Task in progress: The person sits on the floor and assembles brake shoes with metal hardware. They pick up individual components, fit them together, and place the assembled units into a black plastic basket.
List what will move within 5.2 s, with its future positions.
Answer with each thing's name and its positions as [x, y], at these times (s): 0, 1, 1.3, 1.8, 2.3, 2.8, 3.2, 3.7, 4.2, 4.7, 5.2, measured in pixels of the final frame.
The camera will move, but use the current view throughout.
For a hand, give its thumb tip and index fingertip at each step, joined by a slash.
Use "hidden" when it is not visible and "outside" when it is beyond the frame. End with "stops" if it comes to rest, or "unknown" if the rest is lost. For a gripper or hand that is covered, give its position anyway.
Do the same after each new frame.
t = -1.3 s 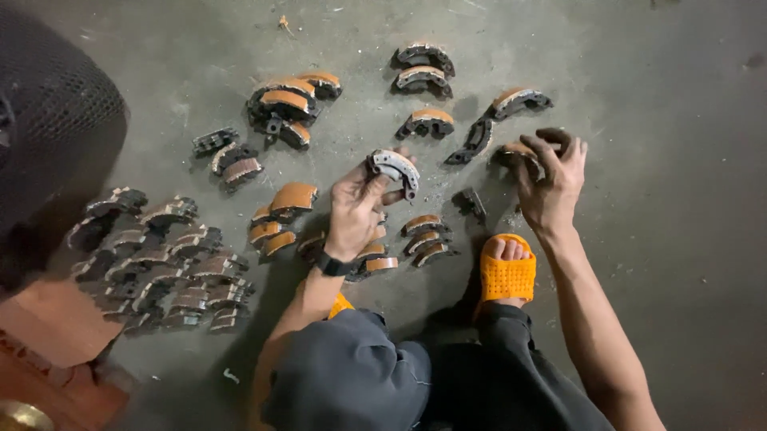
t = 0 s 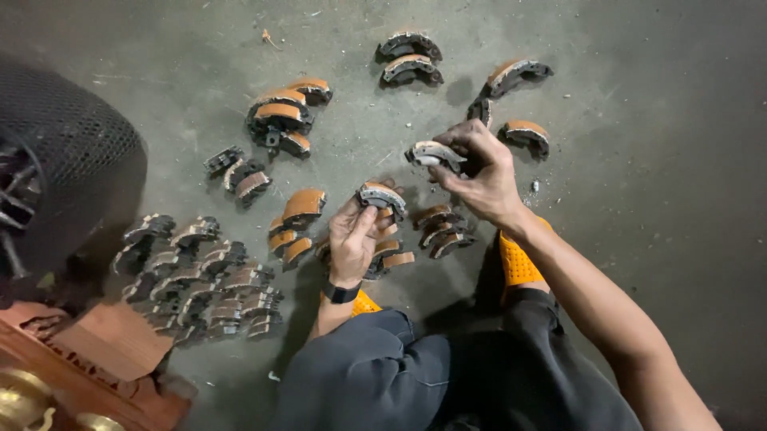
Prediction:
curved brake shoe with silver side: [381, 198] [365, 189] [369, 196] [371, 206] [376, 209] [370, 214] [388, 201] [391, 203] [385, 207] [391, 212] [392, 214]
curved brake shoe with orange lining: [435, 154] [399, 131] stops
curved brake shoe with orange lining: [412, 68] [404, 69] [424, 124] [378, 186] [388, 193] [380, 196] [402, 184] [404, 186] [398, 188] [404, 193] [404, 195]
curved brake shoe with orange lining: [479, 113] [479, 113] [479, 113] [479, 113] [431, 103] [404, 107] stops
curved brake shoe with orange lining: [524, 134] [524, 134] [524, 134] [524, 134] [524, 134] [524, 134] [524, 134] [500, 127] [420, 85] stops
small dark brake shoe with orange lining: [478, 190] [478, 190] [478, 190] [478, 190] [478, 190] [478, 190] [478, 190] [478, 190] [480, 190] [481, 207] [460, 196]
left hand: [370, 211]/[375, 199] [371, 186]/[371, 180] [363, 185]/[370, 188] [365, 202]/[367, 196] [378, 206]/[376, 200] [370, 201]/[371, 178] [350, 190]/[380, 178] [358, 190]/[382, 182] [350, 192]/[372, 199] [360, 201]/[393, 181] [359, 199]/[377, 203]
right hand: [428, 164]/[436, 140] [438, 91]/[424, 56] [414, 137]/[419, 126] [438, 172]/[447, 166] [451, 117]/[443, 87] [552, 74]/[552, 68] [556, 155]/[573, 140] [505, 135]/[511, 128] [484, 209]/[498, 187] [504, 210]/[480, 188] [475, 184]/[465, 211]

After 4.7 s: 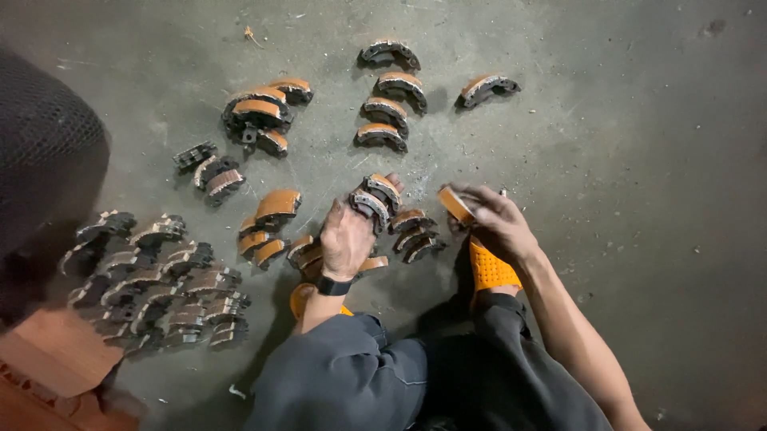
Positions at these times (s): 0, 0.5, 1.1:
small dark brake shoe with orange lining: [455, 205] [437, 192] [373, 217]
left hand: [338, 196]/[371, 178] [338, 192]/[356, 196] [329, 203]/[386, 193]
right hand: [477, 208]/[454, 188] [451, 181]/[440, 207] [395, 208]/[398, 195]

